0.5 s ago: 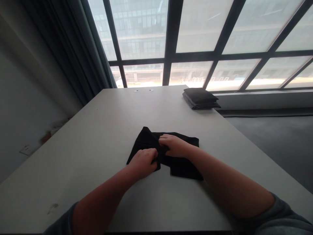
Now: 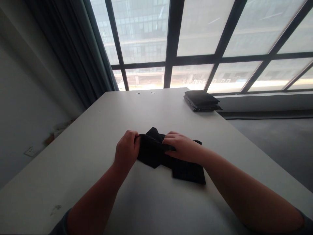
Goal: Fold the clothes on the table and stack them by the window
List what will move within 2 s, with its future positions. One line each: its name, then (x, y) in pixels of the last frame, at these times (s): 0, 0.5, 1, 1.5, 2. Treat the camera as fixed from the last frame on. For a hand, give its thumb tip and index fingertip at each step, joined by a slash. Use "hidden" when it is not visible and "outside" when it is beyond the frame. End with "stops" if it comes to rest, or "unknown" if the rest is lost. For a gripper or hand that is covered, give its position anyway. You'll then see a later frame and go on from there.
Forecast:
black garment: (164, 155) (167, 153) (156, 146) (158, 146) (135, 122)
left hand: (137, 137)/(138, 138) (149, 152)/(148, 146) (119, 131)/(116, 123) (150, 158)/(154, 142) (134, 124)/(130, 120)
right hand: (167, 152)/(165, 150) (166, 139)/(164, 138) (165, 145)/(159, 129) (178, 158)/(174, 158) (175, 134)/(171, 127)

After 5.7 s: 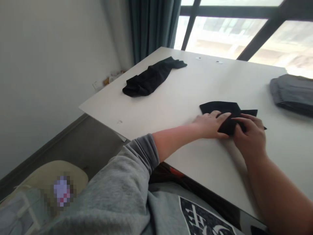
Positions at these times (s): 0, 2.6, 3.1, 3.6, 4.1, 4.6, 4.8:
black garment with white label: (231, 114) (224, 118) (225, 122) (221, 130) (208, 137) (216, 131) (222, 119)
left hand: (227, 134)/(228, 117) (207, 103)/(205, 108) (211, 103)/(213, 106) unknown
right hand: (237, 124)/(233, 120) (231, 118)/(228, 119) (220, 135)/(212, 119) (230, 121)/(230, 120) (277, 101)/(282, 97) (217, 135)/(214, 128) (228, 125)/(227, 125)

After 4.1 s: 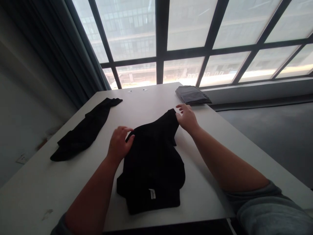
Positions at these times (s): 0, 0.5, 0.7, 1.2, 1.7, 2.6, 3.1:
black garment with white label: (152, 163) (155, 153) (156, 139) (158, 136) (154, 135) (159, 133) (158, 133)
left hand: (134, 138)/(135, 134) (141, 165)/(144, 165) (142, 151)/(143, 150) (121, 142)/(121, 138) (138, 160)/(131, 151) (146, 157)/(142, 149) (153, 162)/(148, 150)
right hand: (173, 113)/(173, 110) (162, 151)/(158, 147) (166, 138)/(165, 137) (196, 118)/(197, 116) (154, 158)/(155, 153) (163, 139)/(162, 139) (158, 135)/(163, 138)

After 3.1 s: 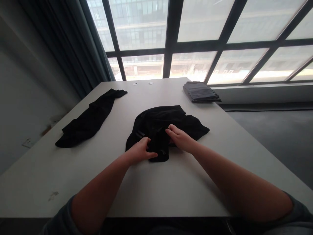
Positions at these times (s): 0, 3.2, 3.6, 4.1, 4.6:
black garment with white label: (164, 128) (102, 111) (101, 113) stops
blue-gray garment with white trim: (201, 91) (201, 91) (201, 91) (201, 88) (168, 117)
left hand: (157, 157)/(152, 144) (97, 122)/(95, 117) (116, 132)/(115, 124) (103, 128)/(100, 127) (151, 141)/(146, 126)
right hand: (164, 130)/(169, 134) (178, 124)/(176, 125) (195, 105)/(193, 102) (204, 95)/(204, 87) (181, 101)/(178, 95)

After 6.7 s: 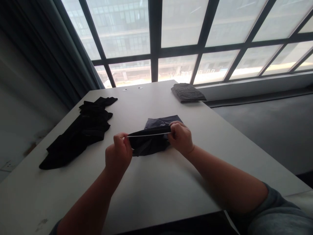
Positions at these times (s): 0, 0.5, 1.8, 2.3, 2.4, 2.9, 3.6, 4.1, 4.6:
blue-gray garment with white trim: (156, 135) (160, 136) (163, 148) (131, 111) (113, 83) (90, 116) stops
black and white striped garment: (188, 93) (188, 93) (188, 93) (188, 93) (188, 93) (188, 93) (187, 92) (180, 100) (158, 155)
left hand: (127, 138)/(125, 136) (137, 146)/(142, 146) (153, 167)/(159, 159) (105, 63)/(109, 69) (73, 30)/(77, 45) (89, 134)/(87, 129) (101, 133)/(98, 128) (122, 132)/(122, 128) (144, 140)/(145, 140)
right hand: (169, 131)/(172, 134) (161, 134)/(160, 126) (167, 183)/(161, 184) (175, 125)/(167, 127) (175, 120)/(169, 122) (167, 125)/(166, 126) (188, 100)/(187, 97) (177, 88)/(178, 93) (169, 121)/(171, 125)

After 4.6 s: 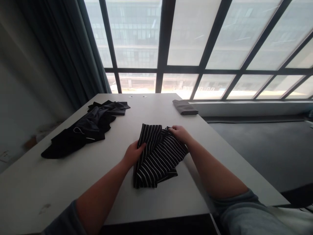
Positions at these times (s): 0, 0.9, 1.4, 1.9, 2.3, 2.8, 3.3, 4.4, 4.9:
black and white striped garment: (157, 155) (162, 159) (157, 150) (155, 150) (158, 154) (153, 149) (152, 150) hidden (100, 116)
left hand: (145, 142)/(146, 143) (159, 161)/(155, 161) (139, 143)/(137, 144) (140, 137)/(146, 142) (146, 152)/(146, 139) (139, 139)/(138, 143) (140, 142)/(137, 131) unknown
right hand: (169, 129)/(170, 132) (158, 143)/(158, 145) (166, 130)/(169, 131) (158, 132)/(160, 129) (156, 133)/(153, 126) (158, 133)/(153, 126) (152, 144)/(147, 136) (154, 158)/(148, 156) (154, 139)/(150, 137)

